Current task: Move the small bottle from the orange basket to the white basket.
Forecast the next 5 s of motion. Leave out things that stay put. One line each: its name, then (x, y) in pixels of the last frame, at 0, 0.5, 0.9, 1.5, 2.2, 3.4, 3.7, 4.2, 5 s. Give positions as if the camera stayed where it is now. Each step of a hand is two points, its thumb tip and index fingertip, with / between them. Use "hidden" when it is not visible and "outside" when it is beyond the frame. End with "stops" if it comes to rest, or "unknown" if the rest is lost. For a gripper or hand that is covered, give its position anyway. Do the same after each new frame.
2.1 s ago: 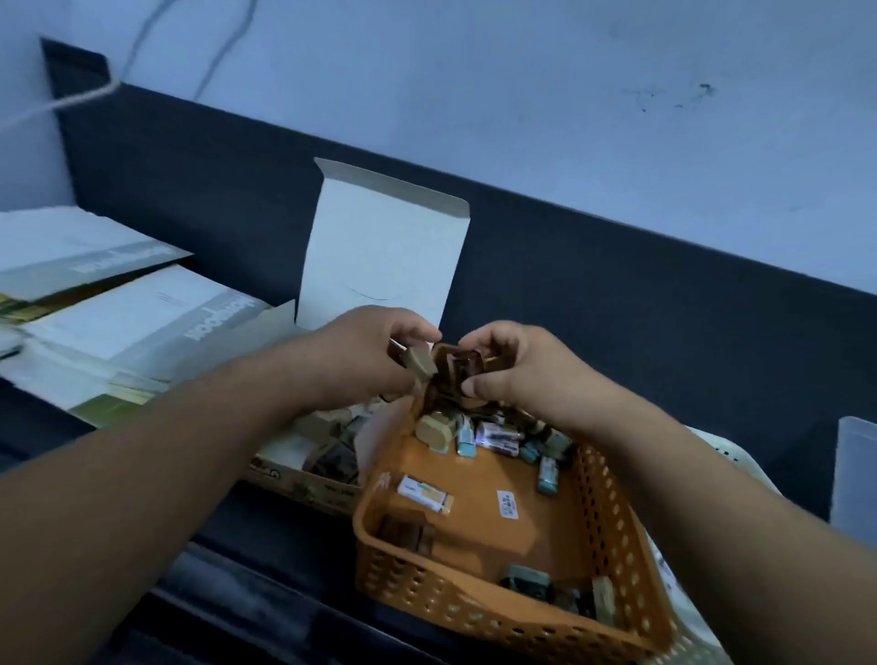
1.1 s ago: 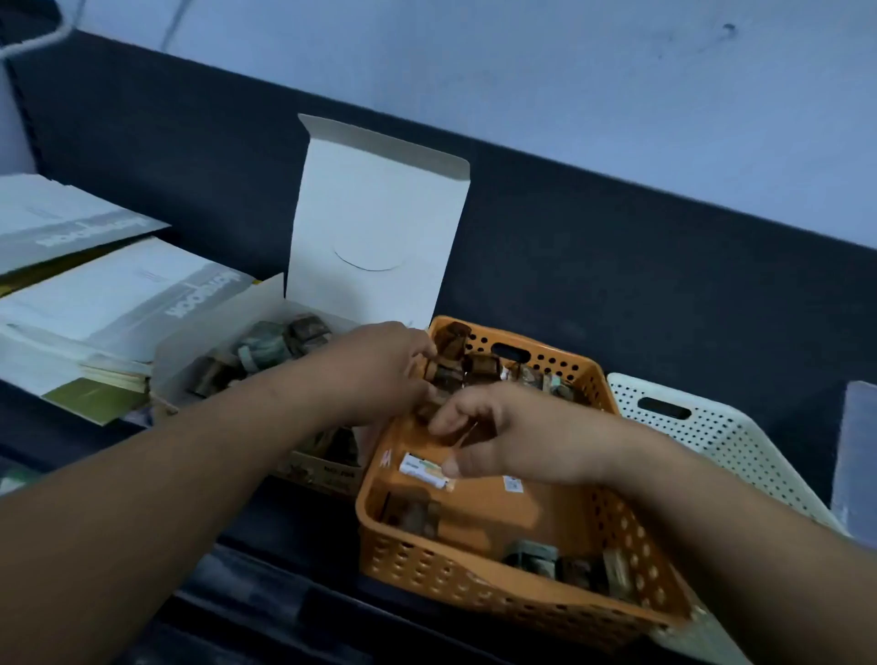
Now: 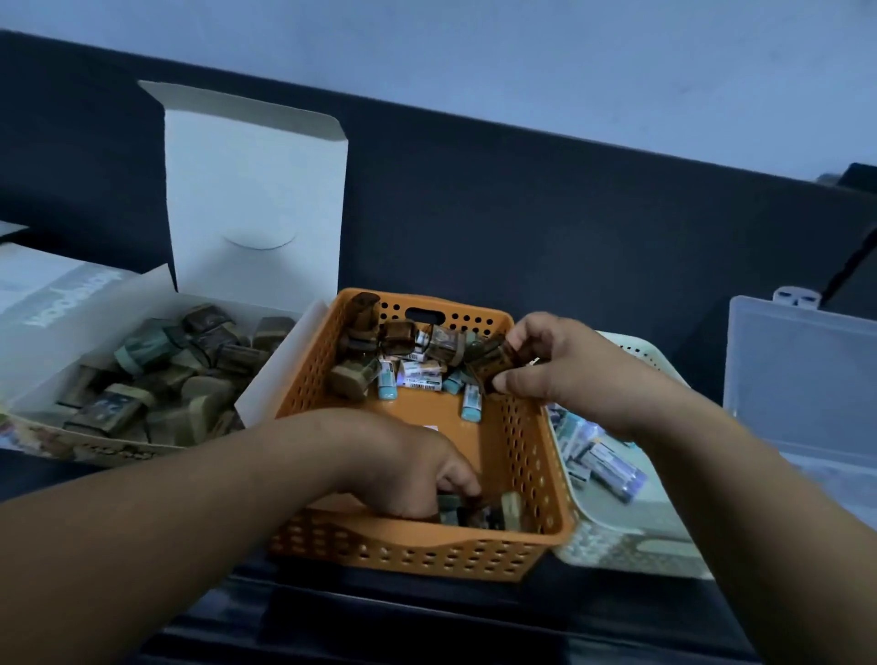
small brown bottle: (489, 359) (439, 347) (273, 303) hidden hidden hidden hidden hidden hidden
small bottle with green cap: (449, 509) (400, 440) (217, 320) hidden hidden hidden hidden hidden hidden
small dark bottle with cream cap: (499, 513) (499, 513) (499, 513) (499, 513) (442, 447) (609, 349) (656, 339) (388, 308) (259, 357)
teal and white eraser: hidden hidden hidden hidden (490, 509) (528, 356) (605, 472) hidden hidden
left hand: (435, 516)/(485, 507) (414, 456)/(416, 423) (226, 320)/(228, 303) (279, 330)/(286, 290) (358, 378)/(370, 340) (536, 342)/(530, 333) (593, 372)/(590, 362) (341, 408)/(328, 367) (351, 396)/(367, 358)
right hand: (491, 384)/(504, 362) (440, 372)/(448, 348) (282, 312)/(289, 297) (354, 391)/(337, 359) (441, 462)/(420, 436) (610, 350)/(612, 329) (652, 337)/(658, 322) (380, 306)/(386, 278) (393, 367)/(393, 354)

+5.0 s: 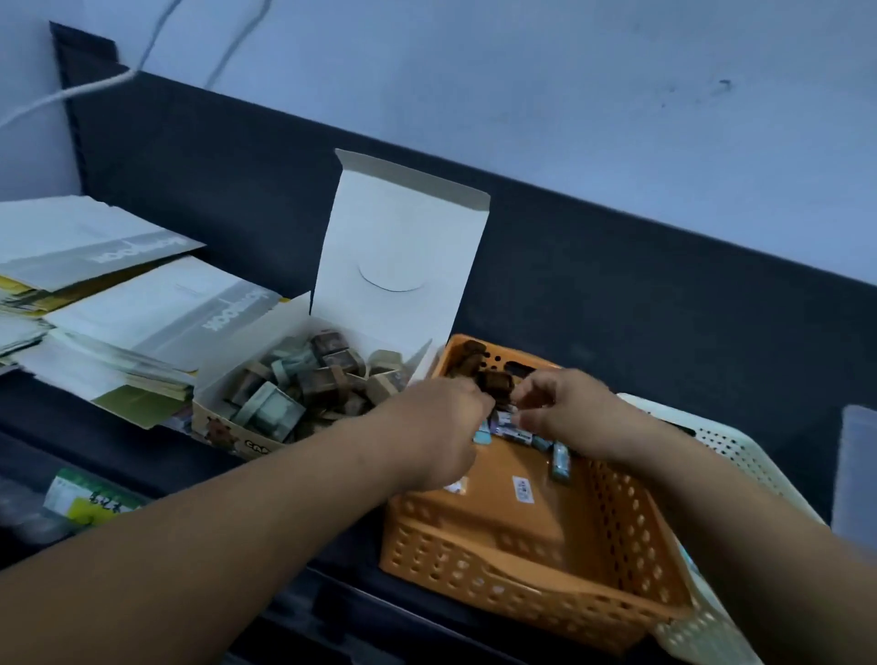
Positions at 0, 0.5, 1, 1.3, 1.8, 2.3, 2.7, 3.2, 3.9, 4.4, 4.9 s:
orange and white eraser: (456, 485) (470, 479) (483, 473) (490, 470) (576, 421) (732, 566) hidden hidden hidden hidden hidden
orange and white eraser: hidden hidden hidden (522, 433) (636, 415) (772, 564) hidden hidden hidden hidden hidden
purple and white eraser: hidden hidden (514, 466) (514, 466) (514, 466) (514, 466) (514, 466) (492, 474) (493, 464) (660, 404) hidden
left hand: (478, 440)/(488, 406) (463, 471)/(463, 477) (483, 480)/(481, 473) (487, 470)/(485, 468) (587, 413)/(587, 420) (687, 443)/(676, 430) (489, 408)/(483, 382) (462, 420)/(466, 375) (464, 425)/(466, 397) (468, 424)/(475, 377) (480, 412)/(495, 394)
right hand: (509, 418)/(511, 406) (528, 445)/(502, 398) (526, 457)/(509, 428) (521, 453)/(525, 449) (619, 403)/(612, 405) (741, 449)/(725, 434) (540, 448)/(526, 413) (497, 501)/(468, 436) (495, 479)/(482, 466) (648, 434)/(650, 431) (581, 409)/(573, 388)

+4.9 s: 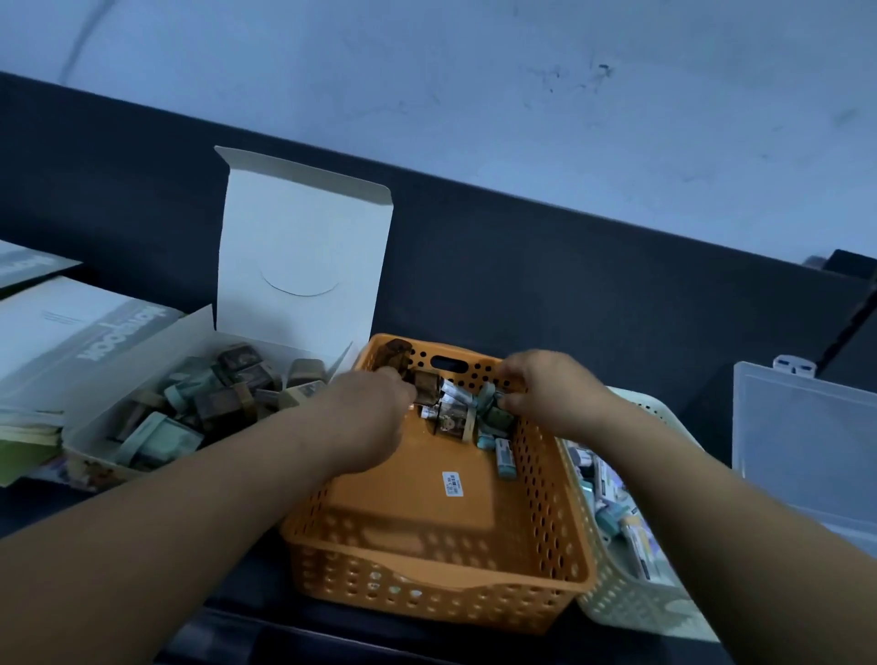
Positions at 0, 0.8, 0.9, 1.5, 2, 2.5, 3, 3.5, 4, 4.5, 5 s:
small bottle with beige cap: (391, 426) (411, 425) (414, 425) (250, 357) hidden hidden hidden hidden hidden hidden hidden
small green bottle: (496, 415) (461, 407) (459, 400) (288, 365) hidden hidden hidden hidden hidden hidden hidden
small brown bottle with tan cap: (458, 421) (458, 421) (458, 421) (458, 421) (458, 421) (421, 416) (531, 372) (543, 372) (377, 336) hidden hidden
small brown bottle: (426, 385) hidden hidden hidden hidden (392, 386) (368, 371) (342, 354) (312, 335) hidden hidden
left hand: (399, 413)/(415, 392) (405, 426)/(422, 413) (419, 425)/(433, 397) (248, 370)/(252, 317) (344, 366)/(348, 306) (399, 391)/(406, 349) (438, 397)/(448, 385) (441, 409)/(453, 386) (325, 359)/(334, 308) (253, 351)/(252, 293) (408, 367)/(418, 353)
right hand: (501, 396)/(493, 376) (469, 409)/(465, 385) (464, 402)/(462, 381) (287, 360)/(296, 345) (415, 351)/(415, 343) (428, 442)/(420, 402) (512, 400)/(517, 368) (512, 396)/(519, 375) (376, 365)/(380, 338) (326, 347)/(330, 312) (436, 373)/(435, 357)

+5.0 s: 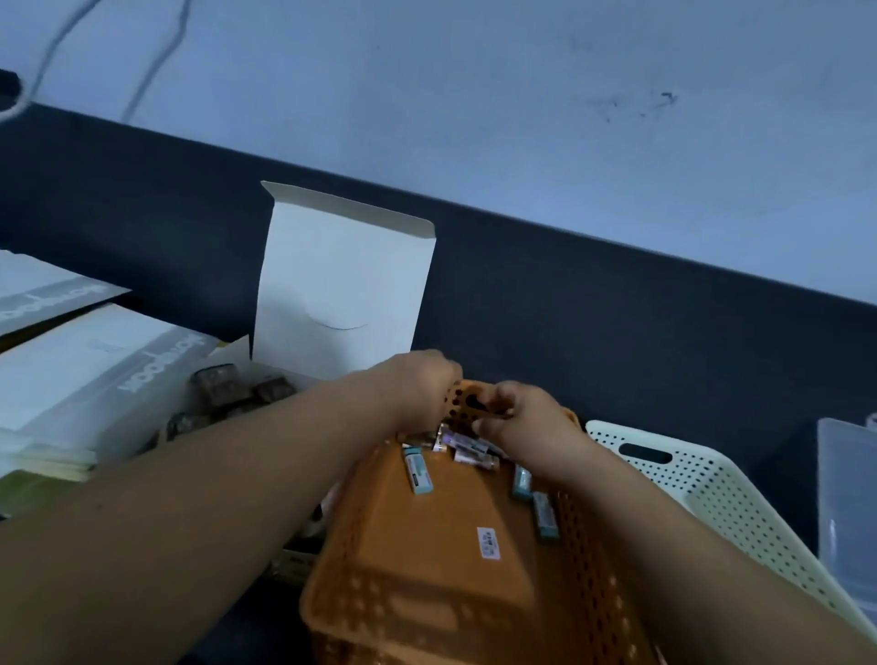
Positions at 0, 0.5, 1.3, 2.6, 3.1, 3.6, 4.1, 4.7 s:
small brown bottle: hidden (440, 383) (274, 394) hidden hidden hidden hidden hidden
small brown bottle: hidden (425, 430) (389, 353) hidden hidden hidden hidden hidden
teal and white eraser: (418, 469) (418, 469) (418, 469) (424, 461) (421, 460) (550, 412) hidden hidden
left hand: (446, 411)/(457, 394) (432, 396)/(446, 371) (290, 414)/(280, 370) (407, 449)/(402, 407) (406, 446)/(407, 405) (404, 448)/(406, 416) (404, 451)/(415, 410) (402, 450)/(403, 397)
right hand: (476, 418)/(476, 401) (470, 436)/(470, 399) (377, 378)/(383, 356) (413, 481)/(416, 443) (410, 484)/(410, 466) (537, 437)/(537, 424) (610, 458)/(623, 414) (458, 473)/(472, 439)

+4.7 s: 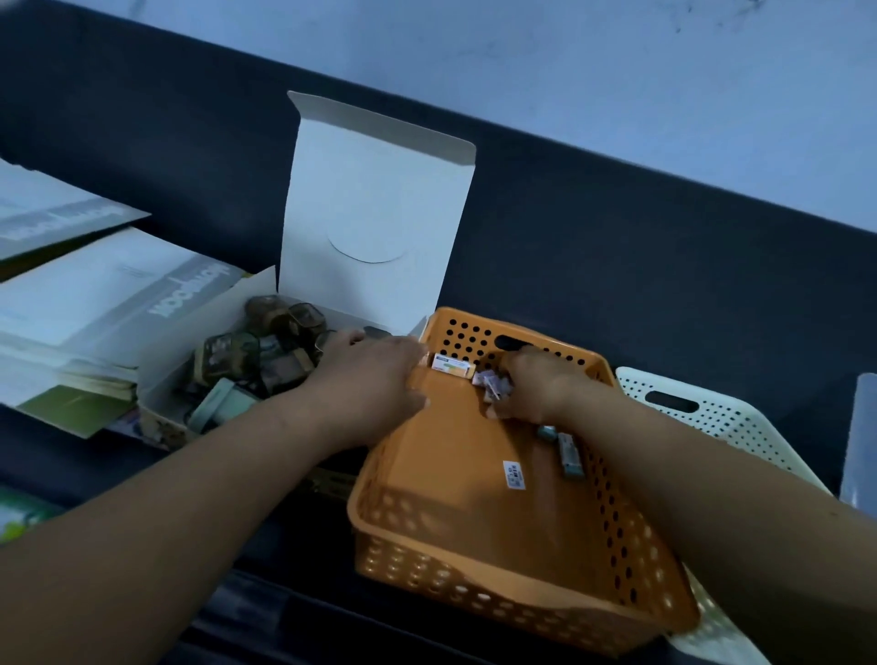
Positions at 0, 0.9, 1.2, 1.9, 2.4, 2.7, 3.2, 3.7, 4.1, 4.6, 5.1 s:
purple and white eraser: (492, 385) (672, 365) hidden hidden hidden hidden hidden hidden hidden hidden hidden
pair of pastel erasers: hidden (505, 398) (505, 398) (488, 397) (486, 409) (506, 399) (674, 403) hidden hidden hidden hidden
small bottle with mint cap: (559, 388) (559, 388) (559, 388) (559, 388) (559, 388) (559, 388) (559, 388) (552, 382) (516, 364) (342, 314) (303, 336)
left hand: (437, 383)/(435, 332) (443, 385)/(448, 343) (445, 382)/(446, 345) (436, 385)/(438, 336) (439, 385)/(442, 333) (437, 386)/(439, 335) (439, 385)/(439, 348) (433, 387)/(434, 341) (430, 365)/(429, 327) (300, 384)/(281, 311) (321, 398)/(283, 297)
right hand: (485, 411)/(499, 379) (671, 381)/(671, 384) (656, 387)/(665, 367) (480, 425)/(482, 388) (488, 430)/(486, 403) (496, 419)/(493, 402) (657, 415)/(666, 400) (553, 382)/(551, 376) (508, 365)/(517, 356) (335, 336)/(333, 301) (307, 370)/(289, 298)

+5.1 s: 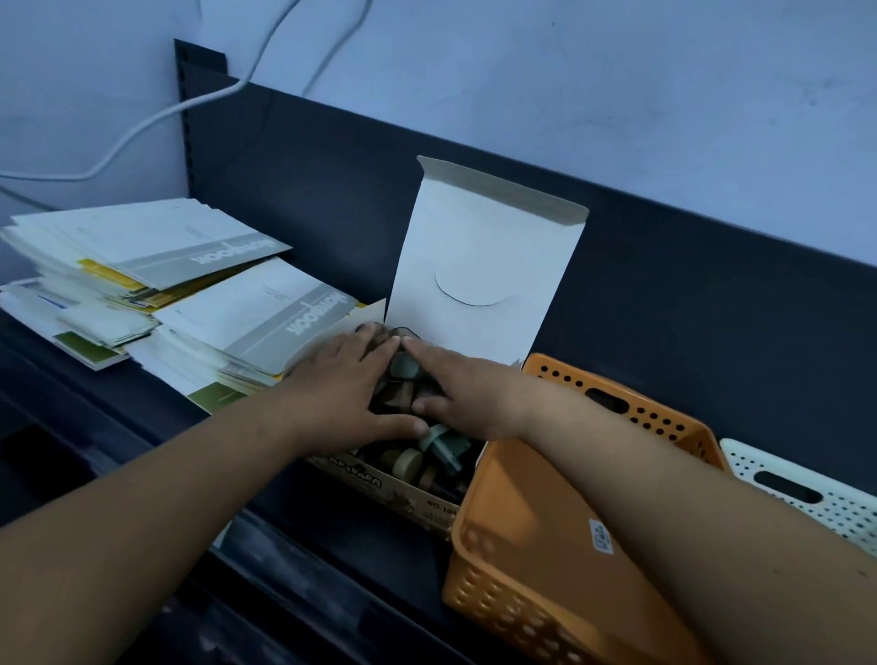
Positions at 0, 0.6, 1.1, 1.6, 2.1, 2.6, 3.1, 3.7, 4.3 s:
pair of teal erasers: (676, 522) (676, 522) (676, 522) (638, 510) (773, 444) hidden hidden hidden hidden
purple and white eraser: (626, 462) (626, 462) (626, 462) (626, 462) (626, 462) (626, 462) (584, 436) (541, 428) (794, 450)
orange and white eraser: (545, 414) (545, 414) (545, 414) (545, 414) (545, 414) (545, 414) (545, 414) (534, 422) (770, 453)
left hand: (427, 426)/(398, 329) (563, 438)/(538, 346) (582, 461)/(550, 380) (584, 460)/(553, 382) (585, 459)/(556, 384) (586, 461)/(557, 386) (579, 456)/(547, 380) (576, 460)/(544, 384) (572, 465)/(551, 386)
right hand: (412, 398)/(402, 330) (614, 436)/(601, 388) (623, 526)/(605, 466) (633, 544)/(597, 494) (749, 469)/(738, 422) (658, 450)/(645, 413) (585, 450)/(584, 440) (540, 440)/(534, 414) (770, 469)/(763, 461)

